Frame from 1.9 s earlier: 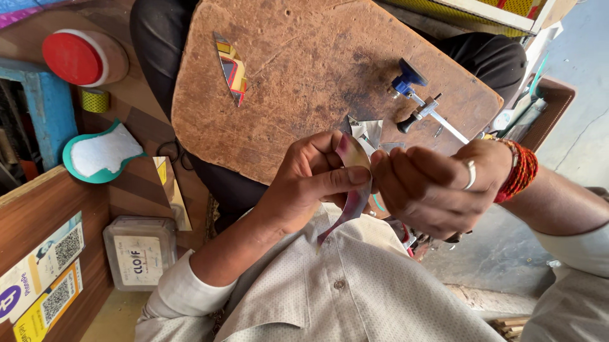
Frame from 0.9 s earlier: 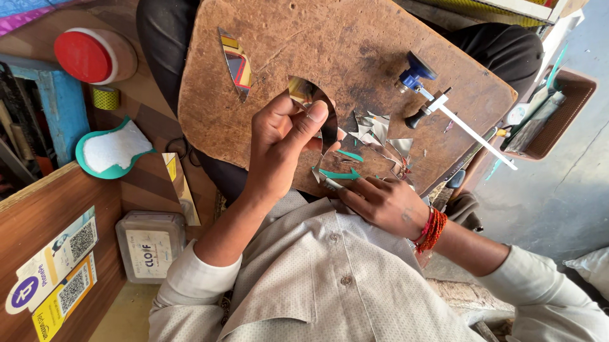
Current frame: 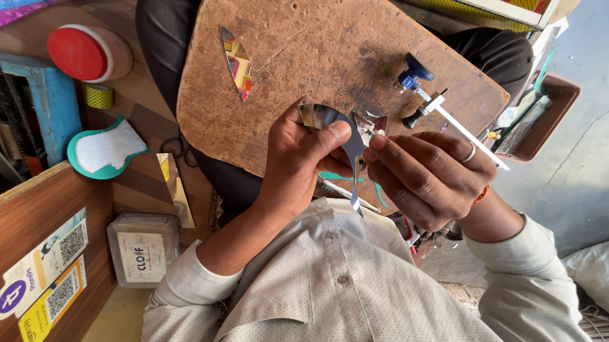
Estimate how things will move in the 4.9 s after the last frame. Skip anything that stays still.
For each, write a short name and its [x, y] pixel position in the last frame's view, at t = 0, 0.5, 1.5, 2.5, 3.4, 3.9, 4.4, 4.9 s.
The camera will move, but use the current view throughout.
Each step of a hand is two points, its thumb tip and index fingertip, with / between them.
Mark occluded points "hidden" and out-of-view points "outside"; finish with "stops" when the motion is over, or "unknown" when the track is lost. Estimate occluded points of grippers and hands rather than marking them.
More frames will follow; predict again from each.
curved mirror piece: [344, 138] [349, 148] [274, 62] [293, 64] [296, 63] [305, 63] [301, 68] [301, 68]
pen-style metal glass cutter: [350, 197] [350, 197] [350, 197] [350, 197] [385, 171] [415, 114] [351, 95] [345, 90]
left hand: [339, 127]/[337, 122] [343, 139]/[338, 139] [264, 77]/[242, 97] [283, 86]/[273, 86] [300, 96]/[280, 67] [288, 93]/[288, 70] [255, 85]/[248, 77] [247, 82]/[242, 75]
right hand: [370, 156]/[368, 149] [386, 187]/[384, 169] [429, 239]/[450, 229] outside [368, 172]/[357, 143] [360, 99]/[381, 95] [314, 71]/[316, 59] [303, 62]/[311, 56]

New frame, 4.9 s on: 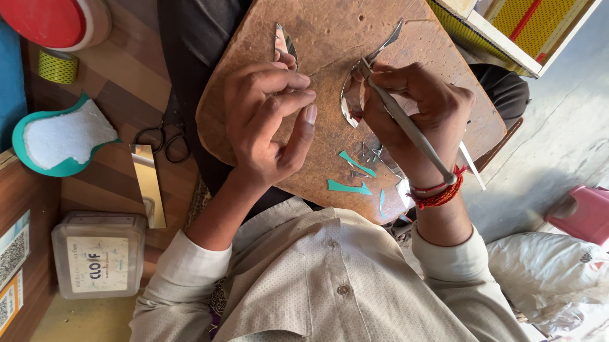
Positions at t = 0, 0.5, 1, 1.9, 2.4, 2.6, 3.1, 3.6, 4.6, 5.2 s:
curved mirror piece: [351, 87] [351, 87] [351, 87] [351, 87] [351, 87] [351, 87] [351, 87] [355, 80] [362, 102] [322, 104]
pen-style metal glass cutter: [406, 123] [399, 119] [399, 118] [400, 142] [394, 157] [390, 170] [380, 185] [389, 175] [429, 165] [411, 178]
left hand: [311, 101]/[312, 96] [310, 101]/[312, 93] [309, 100]/[312, 93] [307, 99]/[311, 91] [307, 100]/[311, 92] [307, 101]/[312, 93] [310, 103]/[315, 96] [347, 119]/[347, 106] [361, 136]/[353, 117] [332, 123]/[319, 105]
right hand: [371, 88]/[380, 84] [367, 84]/[378, 82] [367, 87]/[372, 81] [371, 119]/[372, 103] [367, 132]/[371, 119] [363, 137]/[366, 129] [358, 152]/[363, 146] [365, 134]/[371, 121] [372, 146]/[399, 138] [370, 148]/[394, 150]

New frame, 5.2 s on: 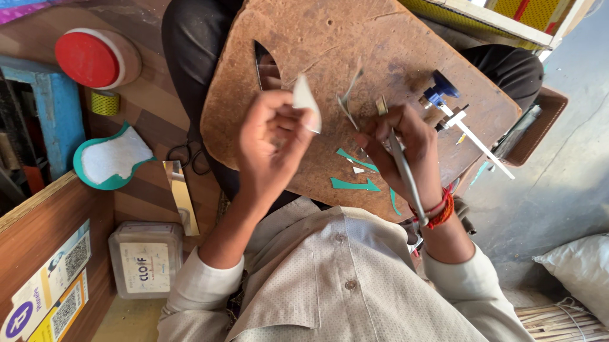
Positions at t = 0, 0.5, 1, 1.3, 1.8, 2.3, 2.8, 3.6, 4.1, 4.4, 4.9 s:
curved mirror piece: [305, 102] [240, 86] [237, 91] stops
small pointed mirror piece: [267, 68] [267, 68] [335, 93] [333, 86] [346, 86] stops
pen-style metal glass cutter: [402, 163] [401, 191] [424, 177] [428, 156] [403, 110] [392, 100] [382, 99] [386, 112] [389, 136] [385, 166] [403, 146]
left hand: [310, 116]/[298, 101] [262, 96]/[238, 81] [320, 97]/[334, 78] [332, 100]/[315, 71] [335, 101]/[334, 81] [327, 100]/[326, 82] [325, 97]/[324, 79] [325, 99]/[322, 82] [323, 102]/[322, 83] [324, 102]/[323, 83] [333, 101]/[330, 76]
right hand: [361, 139]/[382, 137] [374, 172]/[380, 165] [385, 166]/[398, 143] [391, 135]/[398, 115] [367, 89]/[369, 75] [350, 76]/[358, 70] [343, 71]/[355, 69] [353, 92]/[353, 80] [359, 115]/[362, 103] [356, 130]/[358, 123] [369, 110]/[372, 93]

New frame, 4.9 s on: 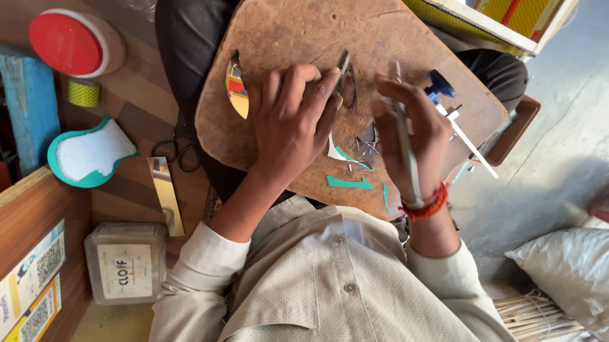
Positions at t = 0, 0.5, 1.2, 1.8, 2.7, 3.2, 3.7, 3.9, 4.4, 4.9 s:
small pointed mirror piece: [346, 81] [342, 92] [340, 129] [241, 87] [267, 86] hidden hidden hidden hidden hidden
pen-style metal glass cutter: [406, 143] [391, 122] [404, 135] [377, 183] [372, 208] [394, 208] [373, 208] [366, 208] [362, 206] [379, 200]
narrow teal strip: [349, 158] [349, 158] [349, 158] [349, 158] [349, 158] [349, 158] [349, 158] [349, 158] [362, 141] [379, 136]
notched teal strip: [349, 182] [349, 182] [349, 182] [349, 182] [349, 182] [349, 182] [349, 182] [349, 182] [360, 158] [368, 140]
pile of mirror shards: [368, 144] [368, 144] [368, 144] [368, 144] [368, 144] [368, 144] [368, 144] [368, 144] [368, 144] [391, 131]
left hand: [337, 96]/[336, 70] [338, 99]/[330, 62] [335, 128]/[335, 112] [236, 91]/[230, 68] [273, 89]/[274, 60] unknown
right hand: [373, 106]/[377, 89] [350, 94]/[364, 84] [347, 125]/[372, 121] [352, 159]/[358, 157] [358, 185]/[351, 174] [381, 188]/[388, 177] [393, 215]/[389, 208] [379, 224]/[371, 214] [380, 224]/[367, 214] [407, 166]/[416, 147]

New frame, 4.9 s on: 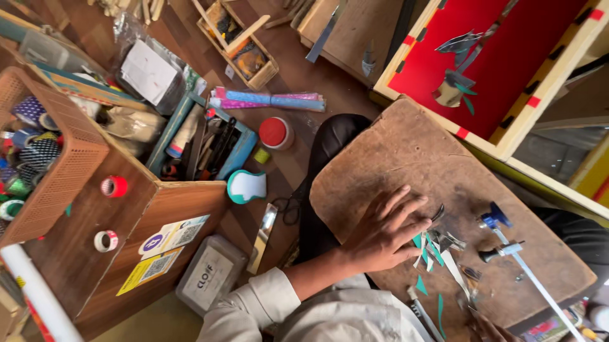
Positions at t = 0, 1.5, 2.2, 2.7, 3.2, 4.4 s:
rectangular mirror strip: [263, 237] [264, 219] [388, 187] [392, 188] [396, 193] [398, 187]
pile of mirror shards: [451, 255] hidden [462, 278] stops
left hand: [420, 254]/[427, 224] [264, 221]/[253, 209] [394, 182]/[380, 151] [384, 238]/[407, 184] [390, 218]/[405, 164] [411, 207]/[409, 156]
right hand: [469, 305]/[481, 288] [420, 275]/[422, 263] [381, 269]/[385, 244] [386, 258]/[387, 244] [386, 260]/[388, 247] [386, 260]/[390, 249]

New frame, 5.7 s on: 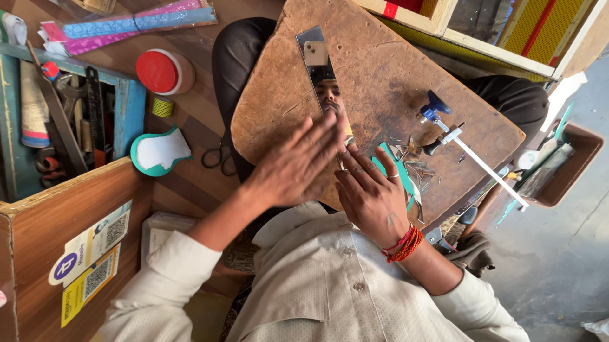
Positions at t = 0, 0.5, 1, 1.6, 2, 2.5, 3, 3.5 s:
rectangular mirror strip: [326, 90] [342, 109] stops
circle glass cutter with blue suction cup: [451, 136] [451, 136] [451, 136] [451, 136] [453, 147] [452, 145] [357, 116] [374, 85]
left hand: [341, 177]/[349, 124] [308, 126]/[310, 110] [348, 146]/[340, 119] [417, 125]/[453, 115] [416, 124]/[459, 122] [436, 145]/[438, 99] [317, 115]/[299, 94] [307, 82]/[301, 69]
right hand: [340, 184]/[338, 171] [592, 205]/outside [528, 167]/[537, 162] [494, 182]/[525, 164] [512, 174]/[526, 163] [466, 161]/[477, 148] [374, 133]/[373, 114] [384, 94]/[376, 84]

